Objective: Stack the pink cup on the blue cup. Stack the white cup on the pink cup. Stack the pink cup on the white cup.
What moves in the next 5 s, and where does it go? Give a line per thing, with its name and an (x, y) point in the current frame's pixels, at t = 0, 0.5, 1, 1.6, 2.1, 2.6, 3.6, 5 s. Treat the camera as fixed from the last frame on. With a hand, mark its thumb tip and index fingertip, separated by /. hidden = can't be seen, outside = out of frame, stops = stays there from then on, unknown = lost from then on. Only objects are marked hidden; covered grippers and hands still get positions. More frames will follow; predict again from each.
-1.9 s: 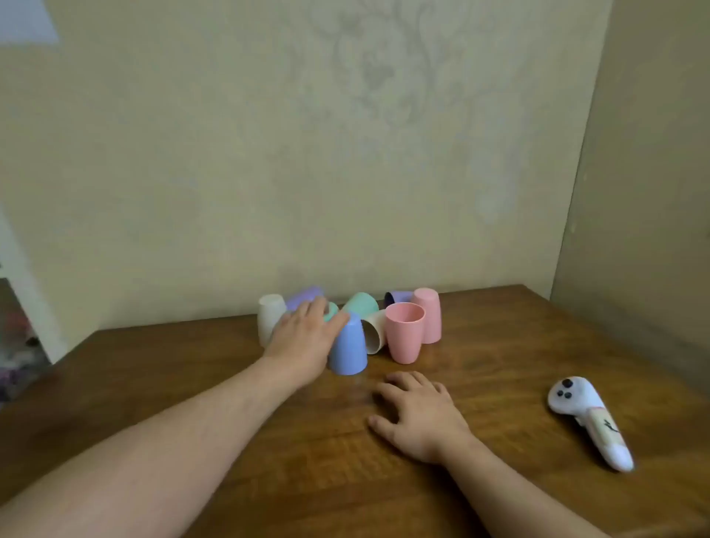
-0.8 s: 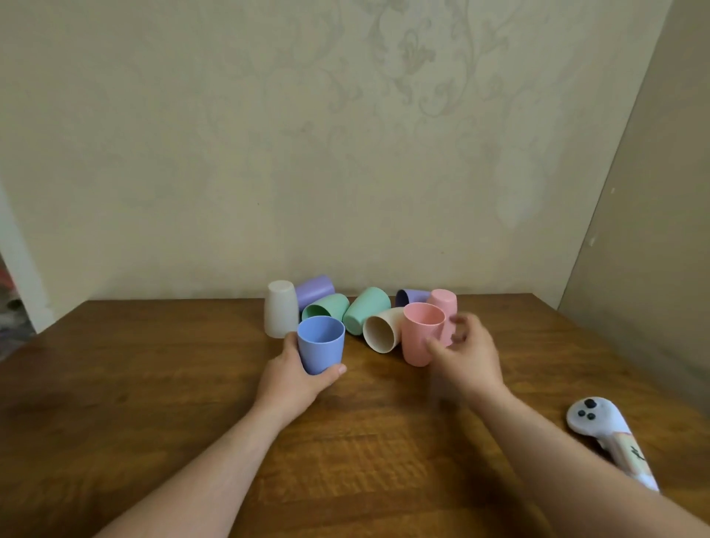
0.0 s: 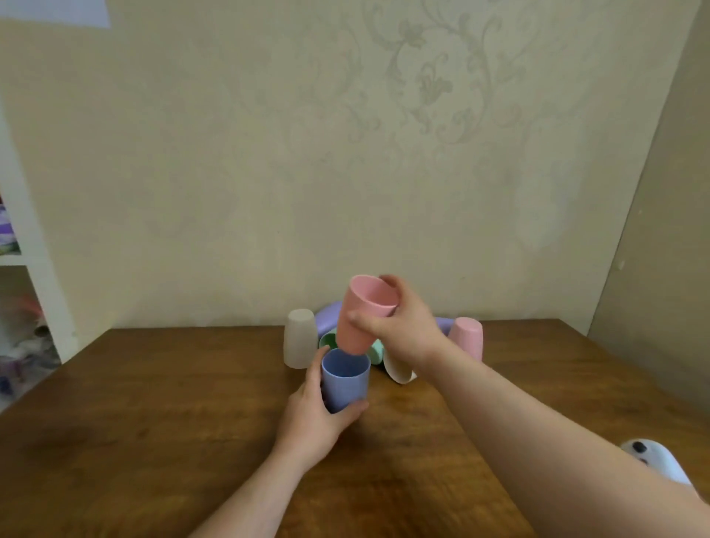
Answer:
blue plastic cup: (345, 380) (347, 391) (348, 390) (357, 404) (393, 401) (397, 404) (397, 403) (399, 413)
pink plastic cup: (365, 313) (349, 355) (349, 354) (350, 352) (384, 349) (381, 363) (387, 361) (388, 365)
white plastic cup: (399, 367) (399, 367) (413, 370) (427, 364) (434, 271) (389, 326) (388, 328) (391, 333)
pink plastic cup: (466, 338) (466, 338) (466, 338) (466, 338) (466, 338) (466, 338) (473, 372) (483, 376)
left hand: (369, 401)/(326, 347) (369, 403)/(325, 346) (372, 403)/(326, 346) (381, 369)/(331, 315) (417, 361)/(374, 327) (418, 366)/(385, 330) (417, 369)/(376, 329) (429, 367)/(366, 316)
right hand: (350, 317)/(376, 286) (375, 335)/(391, 292) (424, 384)/(406, 342) (411, 367)/(433, 339) (424, 261)/(444, 248) (382, 351)/(399, 291) (473, 381)/(499, 363) (460, 401)/(506, 351)

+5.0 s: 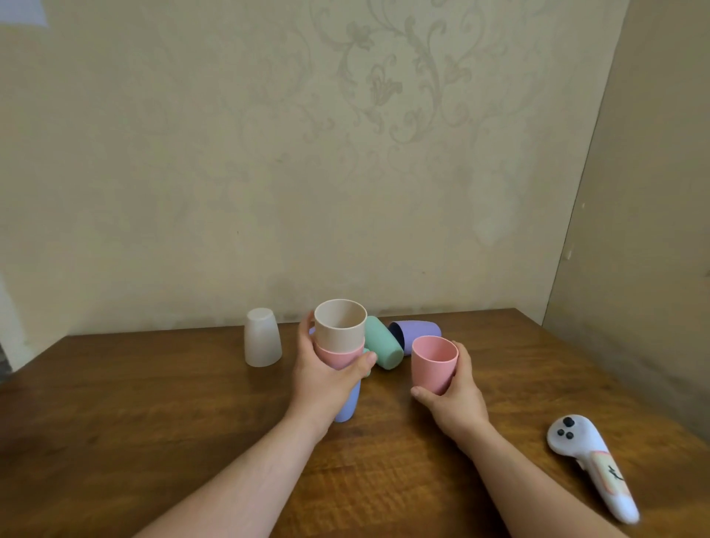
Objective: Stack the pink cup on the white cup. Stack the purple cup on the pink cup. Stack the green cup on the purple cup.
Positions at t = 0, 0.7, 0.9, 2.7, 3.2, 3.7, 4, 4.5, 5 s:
blue plastic cup: (347, 403) (347, 396) (346, 397) (330, 401) (332, 401) (329, 401) (349, 403) (364, 401) (352, 400)
pink plastic cup: (338, 358) hidden hidden (338, 365) (343, 365) (341, 366) (344, 368) (359, 366) (338, 368)
white plastic cup: (341, 327) (340, 325) (339, 326) (346, 340) (349, 338) (353, 337) (355, 336) (374, 338) (354, 338)
pink plastic cup: (434, 365) (420, 289) (354, 258) (324, 301) (324, 297) (312, 313) (339, 312) (370, 310) (351, 308)
purple plastic cup: (415, 335) (415, 335) (415, 335) (404, 376) (392, 244) (317, 273) (344, 276) (369, 277) (351, 274)
green plastic cup: (359, 366) (359, 366) (359, 366) (359, 366) (359, 366) (359, 366) (359, 366) (323, 351) (292, 371)
left hand: (375, 358)/(317, 312) (372, 332)/(335, 314) (373, 330)/(340, 318) (362, 302)/(324, 280) (362, 311)/(321, 283) (353, 343)/(327, 291) (296, 403)/(310, 350) (313, 356)/(308, 335) (297, 360)/(307, 332)
right hand: (411, 390)/(455, 340) (410, 283)/(434, 266) (342, 259)/(369, 231) (383, 384)/(410, 353) (368, 242)/(401, 229) (301, 303)/(327, 269) (326, 336)/(348, 303) (346, 338)/(365, 299) (330, 349)/(357, 306)

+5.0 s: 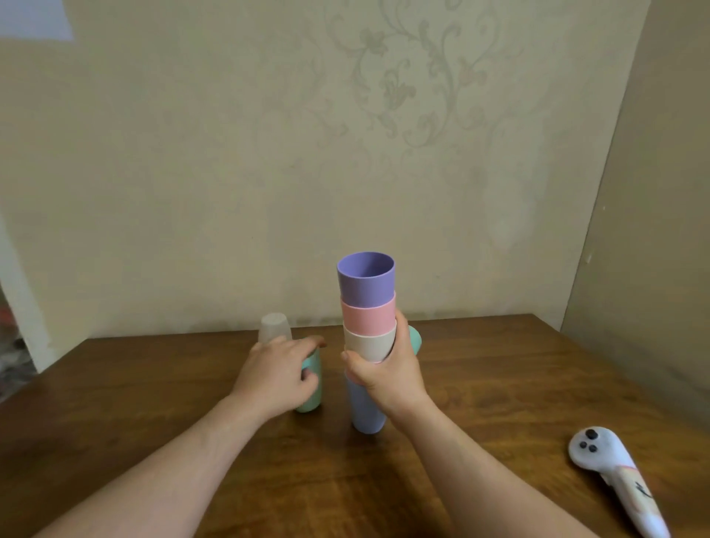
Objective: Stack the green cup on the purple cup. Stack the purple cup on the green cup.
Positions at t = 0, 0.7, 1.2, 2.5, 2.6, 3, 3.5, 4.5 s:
pink plastic cup: (352, 375) (351, 375) hidden (373, 369) (365, 368) (363, 374) stops
pink plastic cup: (368, 318) (368, 317) (368, 318) (362, 312) (353, 309) (360, 313) (365, 319) (371, 323)
purple plastic cup: (366, 282) (366, 281) (369, 286) (359, 287) (350, 285) (359, 289) (367, 290) (356, 287)
green plastic cup: (309, 383) (299, 372) (367, 203) (360, 248) (350, 247) (361, 249) (356, 250) (358, 256)
purple plastic cup: (337, 336) (337, 336) (337, 336) (495, 349) (488, 351) (468, 391) (480, 311) (364, 210)
left hand: (311, 366)/(321, 338) (322, 399)/(278, 345) (387, 229)/(335, 156) (389, 311)/(345, 270) (382, 308)/(337, 267) (395, 310)/(334, 259) (379, 264)/(333, 219) (385, 282)/(338, 237)
right hand: (344, 355)/(371, 313) (344, 356)/(373, 311) (343, 357)/(374, 310) (475, 378)/(482, 337) (461, 369)/(482, 335) (441, 372)/(456, 351) (442, 294)/(477, 276) (432, 331)/(472, 323)

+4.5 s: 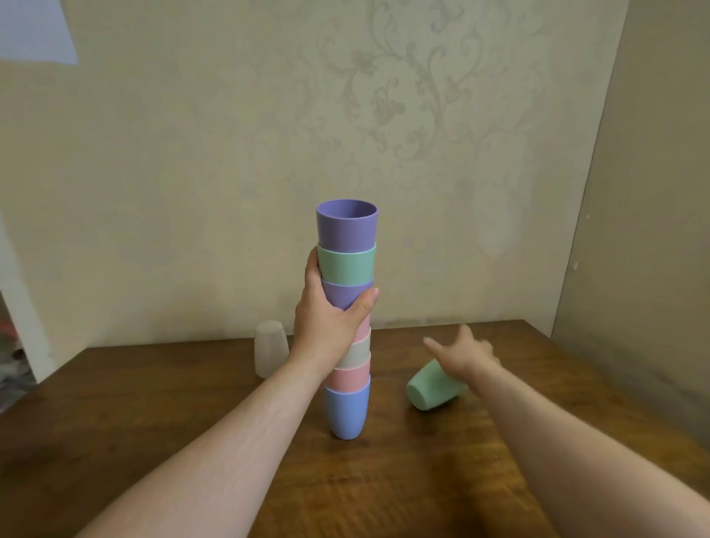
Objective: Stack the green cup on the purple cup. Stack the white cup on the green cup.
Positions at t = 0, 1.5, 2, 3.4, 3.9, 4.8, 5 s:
blue plastic cup: (347, 413) (347, 411) (347, 411) (338, 367) (340, 372) (350, 406) (349, 405)
pink plastic cup: (349, 378) (346, 376) (347, 376) (340, 333) (341, 337) (343, 368) (340, 370)
white plastic cup: (356, 354) (349, 352) (350, 353) (340, 314) (342, 319) (351, 339) (351, 340)
pink plastic cup: (362, 329) (355, 327) (356, 327) (340, 293) (342, 297) (349, 318) (349, 319)
purple plastic cup: (347, 295) (362, 296) (364, 297) (340, 269) (341, 273) (348, 291) (349, 293)
green plastic cup: (347, 266) (343, 262) (343, 263) (339, 244) (341, 247) (347, 261) (347, 263)
purple plastic cup: (347, 227) (342, 207) (341, 210) (334, 218) stops
green plastic cup: (436, 384) (413, 369) (420, 153) (330, 198) (325, 192) (319, 162) (321, 151)
white plastic cup: (271, 349) (271, 349) (271, 349) (280, 352) (296, 375) (271, 401) (267, 400)
left hand: (374, 290)/(330, 248) (367, 251)/(339, 236) (368, 251)/(339, 236) (259, 365)/(294, 347) (303, 402)/(304, 356) (301, 419)/(266, 382) (299, 424)/(254, 383)
right hand: (423, 337)/(461, 329) (396, 392)/(428, 349) (409, 139)/(432, 142) (322, 345)/(344, 312) (321, 352)/(343, 319) (326, 346)/(349, 309) (327, 345)/(351, 308)

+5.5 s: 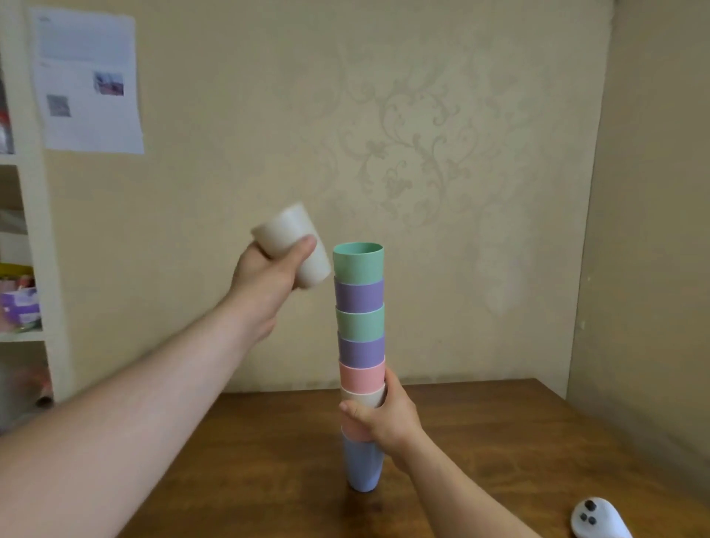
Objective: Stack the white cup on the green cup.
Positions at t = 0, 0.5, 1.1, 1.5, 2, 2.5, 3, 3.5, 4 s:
blue plastic cup: (363, 465) (363, 464) (362, 464) (361, 462) (360, 462) (363, 457) (352, 421) (345, 400) (344, 398)
pink plastic cup: (354, 428) (355, 428) (353, 429) (352, 426) (352, 425) (363, 424) (352, 394) (345, 374) (344, 373)
white plastic cup: (363, 398) (363, 399) (364, 399) (363, 398) (362, 399) (363, 402) (352, 375) (345, 356) (344, 355)
pink plastic cup: (362, 378) (362, 379) (363, 379) (364, 377) (360, 378) (364, 376) (353, 353) (345, 336) (344, 336)
purple plastic cup: (362, 353) (361, 352) (363, 353) (365, 352) (362, 353) (365, 351) (354, 331) (345, 316) (344, 316)
green plastic cup: (361, 325) (361, 325) (364, 325) (369, 326) (370, 329) (366, 324) (354, 306) (346, 293) (344, 295)
purple plastic cup: (359, 296) (359, 296) (368, 296) (378, 296) (362, 293) (367, 294) (355, 280) (346, 268) (344, 270)
green plastic cup: (358, 263) (362, 267) (368, 268) (368, 262) (362, 266) (367, 264) (356, 253) (348, 244) (345, 246)
white plastic cup: (294, 245) (350, 223) (361, 235) (368, 234) (362, 234) (367, 231) (357, 227) (348, 220) (345, 223)
left hand: (311, 239)/(298, 237) (373, 241)/(353, 226) (382, 252)/(359, 238) (397, 262)/(365, 239) (387, 307)/(360, 278) (379, 440)/(360, 396) (364, 418)/(340, 388) (341, 413)/(331, 382) (337, 414)/(321, 389)
right hand: (342, 405)/(364, 368) (342, 404)/(366, 366) (343, 404)/(368, 364) (343, 397)/(368, 365) (338, 399)/(363, 363) (349, 461)/(368, 416) (341, 435)/(356, 405) (355, 409)/(356, 388) (352, 407)/(356, 387)

